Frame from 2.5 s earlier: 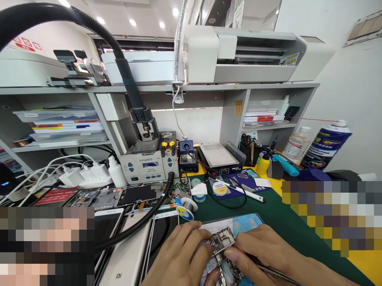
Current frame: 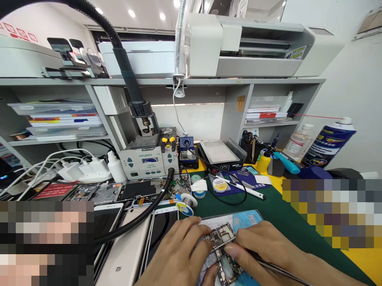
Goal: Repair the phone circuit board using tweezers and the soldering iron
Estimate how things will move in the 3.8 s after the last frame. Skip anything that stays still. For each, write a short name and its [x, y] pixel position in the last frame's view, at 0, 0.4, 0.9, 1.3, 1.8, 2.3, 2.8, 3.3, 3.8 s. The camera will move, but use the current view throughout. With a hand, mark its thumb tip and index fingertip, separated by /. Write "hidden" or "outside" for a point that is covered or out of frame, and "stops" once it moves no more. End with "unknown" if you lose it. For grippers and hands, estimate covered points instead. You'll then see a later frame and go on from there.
dark metal tweezers: [265, 264] [265, 264] [266, 264] [267, 264] [267, 263] [266, 263] [268, 264] [265, 262] [258, 241]
silver pointed tweezers: [218, 247] [218, 247] [219, 247] [219, 247] [219, 247] [219, 247] [218, 248] [214, 249] [214, 260]
left hand: [211, 258]/[216, 246] [213, 257]/[216, 244] [212, 258]/[216, 245] [212, 263]/[216, 248] [210, 260]/[215, 247] [211, 259]/[215, 245] [227, 267]/[220, 237] [206, 259]/[214, 246] [210, 262]/[222, 248]
right hand: [233, 248]/[236, 262] [236, 246]/[243, 268] [232, 246]/[244, 270] [234, 247]/[247, 270] [234, 248]/[245, 270] [237, 249]/[242, 269] [234, 244]/[246, 269] [229, 246]/[242, 264] [224, 230]/[251, 250]

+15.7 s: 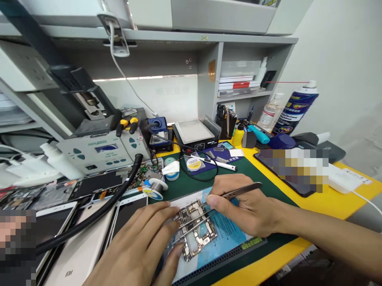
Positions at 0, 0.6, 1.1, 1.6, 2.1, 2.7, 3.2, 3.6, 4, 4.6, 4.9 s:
dark metal tweezers: [230, 195] [234, 195] [235, 198] [244, 200] [238, 226] [237, 228] [237, 230] [240, 228] [238, 226] [240, 226] [241, 227]
right hand: [211, 199]/[221, 213] [213, 199]/[219, 214] [213, 203]/[223, 216] [221, 204]/[223, 219] [213, 230]/[214, 246] [212, 228]/[211, 245] [211, 233]/[210, 249] [212, 235]/[212, 251] [212, 238]/[212, 248] stops

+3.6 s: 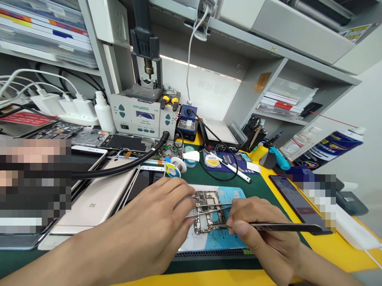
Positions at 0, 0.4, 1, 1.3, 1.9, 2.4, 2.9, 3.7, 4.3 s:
left hand: [191, 217]/[200, 208] [191, 216]/[200, 209] [191, 216]/[200, 210] [192, 215]/[200, 209] [193, 218]/[201, 209] [205, 239]/[203, 211] [193, 217]/[200, 210] [205, 238]/[202, 212] [192, 217]/[200, 210]
right hand: [236, 224]/[233, 237] [233, 227]/[232, 236] [230, 226]/[229, 234] [228, 227]/[229, 236] [229, 226]/[230, 237] [232, 226]/[230, 237] stops

